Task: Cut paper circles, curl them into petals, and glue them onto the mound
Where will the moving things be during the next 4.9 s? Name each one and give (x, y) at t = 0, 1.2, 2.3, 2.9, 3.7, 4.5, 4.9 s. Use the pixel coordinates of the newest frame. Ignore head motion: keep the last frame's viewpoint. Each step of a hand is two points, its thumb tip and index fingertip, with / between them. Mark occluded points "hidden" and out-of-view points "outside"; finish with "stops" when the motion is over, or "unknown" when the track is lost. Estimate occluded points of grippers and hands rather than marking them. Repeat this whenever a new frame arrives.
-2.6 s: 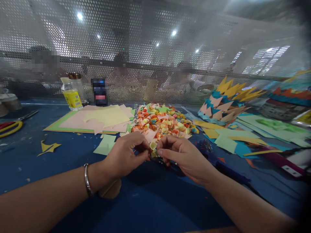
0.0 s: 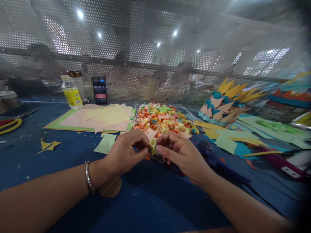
small yellow curled paper flower: (153, 146) (150, 141) (144, 131) hidden hidden hidden hidden
pink paper scrap: (151, 135) (151, 135) (151, 135) (151, 135) (151, 135) (151, 121) (157, 106)
left hand: (146, 148)/(148, 151) (145, 144)/(144, 146) (140, 135)/(138, 134) (151, 115)/(150, 114) (136, 122)/(134, 129) (148, 124)/(145, 124) (157, 105)/(158, 107)
right hand: (156, 147)/(156, 145) (158, 154)/(152, 144) (168, 148)/(170, 157) (151, 164)/(156, 170) (158, 152)/(160, 155) (164, 144)/(169, 153) (162, 144)/(167, 152)

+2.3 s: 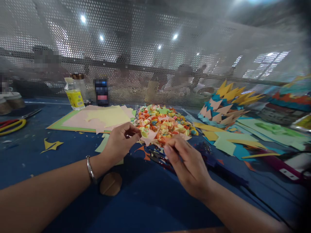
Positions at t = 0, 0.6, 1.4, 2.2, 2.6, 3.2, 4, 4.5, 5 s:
pink paper scrap: (150, 137) (150, 137) (150, 137) (151, 122) (157, 108) hidden hidden hidden hidden
left hand: (140, 135)/(139, 135) (151, 116)/(150, 116) (137, 123)/(135, 130) (148, 125)/(145, 125) (157, 107)/(158, 109) (148, 130)/(157, 129) (143, 150)/(145, 152) (115, 148)/(116, 146) (119, 154)/(116, 149)
right hand: (167, 148)/(169, 156) (150, 163)/(155, 169) (158, 152)/(160, 155) (163, 145)/(168, 153) (161, 144)/(166, 152) (155, 152)/(160, 160) (151, 149)/(150, 154) (137, 147)/(141, 151) (149, 145)/(150, 148)

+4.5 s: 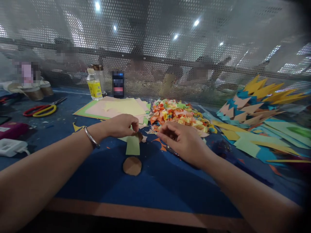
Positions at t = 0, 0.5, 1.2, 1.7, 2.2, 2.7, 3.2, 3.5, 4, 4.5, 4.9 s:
small green paper rectangle: (133, 146) (134, 146) (156, 138) (155, 142) stops
pale yellow paper sheet: (124, 106) (124, 106) (124, 106) (124, 106) (129, 107) (155, 90) (170, 115) (172, 114) (191, 113) (187, 116) (175, 115)
dark red-handled scissors: (178, 156) (178, 156) (178, 156) (178, 156) (180, 153) (186, 142) (181, 134) (180, 127) (208, 120) (203, 122) (194, 122)
left hand: (136, 134)/(136, 133) (140, 140)/(135, 136) (157, 132)/(152, 130) (131, 119)/(131, 113) (126, 115)/(127, 115) (136, 100)/(135, 103) (153, 121)/(153, 123) (158, 127)/(157, 129) (145, 109)/(142, 109) (169, 130)/(155, 149) (163, 117)/(161, 126)
right hand: (159, 135)/(163, 139) (170, 134)/(171, 137) (174, 144)/(177, 146) (178, 150)/(182, 152) (180, 150)/(183, 153) (178, 135)/(180, 135) (172, 127)/(175, 133) (169, 128)/(172, 132) (187, 126)/(192, 131) (183, 126)/(189, 135) (178, 125)/(181, 137)

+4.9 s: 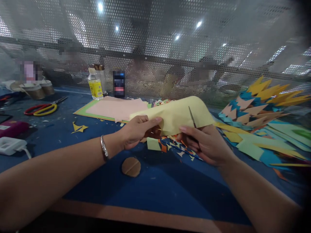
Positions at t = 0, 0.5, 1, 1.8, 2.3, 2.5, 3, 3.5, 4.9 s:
pale yellow paper sheet: (175, 116) (161, 113) (163, 122) (165, 123) (162, 119) (161, 118) (160, 118) (159, 116) (165, 112)
dark red-handled scissors: (194, 124) (149, 166) (148, 166) (163, 147) (171, 136) (171, 135) (171, 135) (173, 130) (173, 124)
large brown cardboard circle: (131, 166) (131, 166) (131, 161) (147, 143) (160, 132) (160, 131) (160, 131) (158, 127) (162, 123)
left hand: (163, 118)/(161, 127) (157, 117)/(154, 123) (156, 124)/(154, 126) (158, 126)/(153, 129) (153, 123)/(161, 128) (151, 122)/(158, 127) (152, 123)/(158, 128) (160, 127)/(157, 123) (162, 125)/(159, 124)
right hand: (178, 126)/(182, 139) (140, 176)/(142, 160) (138, 175)/(138, 158) (152, 153)/(153, 139) (163, 140)/(166, 130) (162, 139)/(166, 130) (163, 139)/(167, 130) (164, 135)/(168, 131) (172, 124)/(171, 136)

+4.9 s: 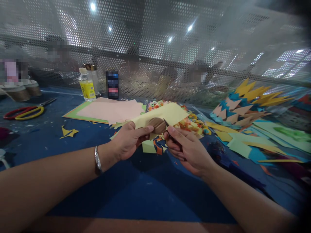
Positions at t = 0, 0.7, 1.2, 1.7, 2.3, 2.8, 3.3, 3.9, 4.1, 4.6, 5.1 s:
pale yellow paper sheet: (160, 116) (161, 115) (161, 118) (161, 118) (155, 116) (149, 115) (157, 120) (161, 121) stops
dark red-handled scissors: (169, 127) (169, 127) (168, 131) (168, 133) (170, 137) (169, 138) (168, 137) (167, 134) stops
large brown cardboard circle: (157, 126) (157, 126) (155, 127) (154, 128) (151, 126) (148, 125) (154, 133) stops
left hand: (157, 128)/(154, 127) (157, 128)/(151, 126) (156, 127)/(142, 122) (156, 128)/(142, 120) (153, 126)/(148, 117) (149, 125)/(145, 116) (156, 132)/(149, 122) (157, 135)/(150, 122) (157, 135)/(150, 122) (157, 134)/(147, 121) (157, 135)/(149, 118)
right hand: (167, 127)/(166, 139) (168, 127)/(168, 140) (165, 129)/(168, 142) (166, 129)/(167, 142) (167, 129)/(166, 145) (166, 129)/(165, 145) (165, 130)/(165, 145) (165, 131)/(166, 147) (165, 130)/(167, 146) stops

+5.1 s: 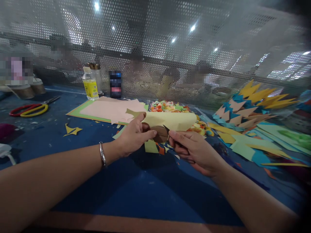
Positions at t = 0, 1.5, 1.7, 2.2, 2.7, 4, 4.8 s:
large brown cardboard circle: (159, 133) (156, 133) (158, 137) (161, 134) (155, 129) (160, 137) (159, 137)
left hand: (161, 135)/(153, 117) (157, 133)/(151, 115) (159, 136)/(154, 118) (165, 138)/(159, 129) (160, 132)/(155, 125) (163, 140)/(162, 134) (165, 141)/(165, 142)
right hand: (168, 131)/(172, 146) (166, 136)/(173, 147) (164, 138)/(167, 143) (166, 137)/(166, 138) (170, 130)/(168, 143) (169, 133)/(174, 149) (168, 135)/(174, 150)

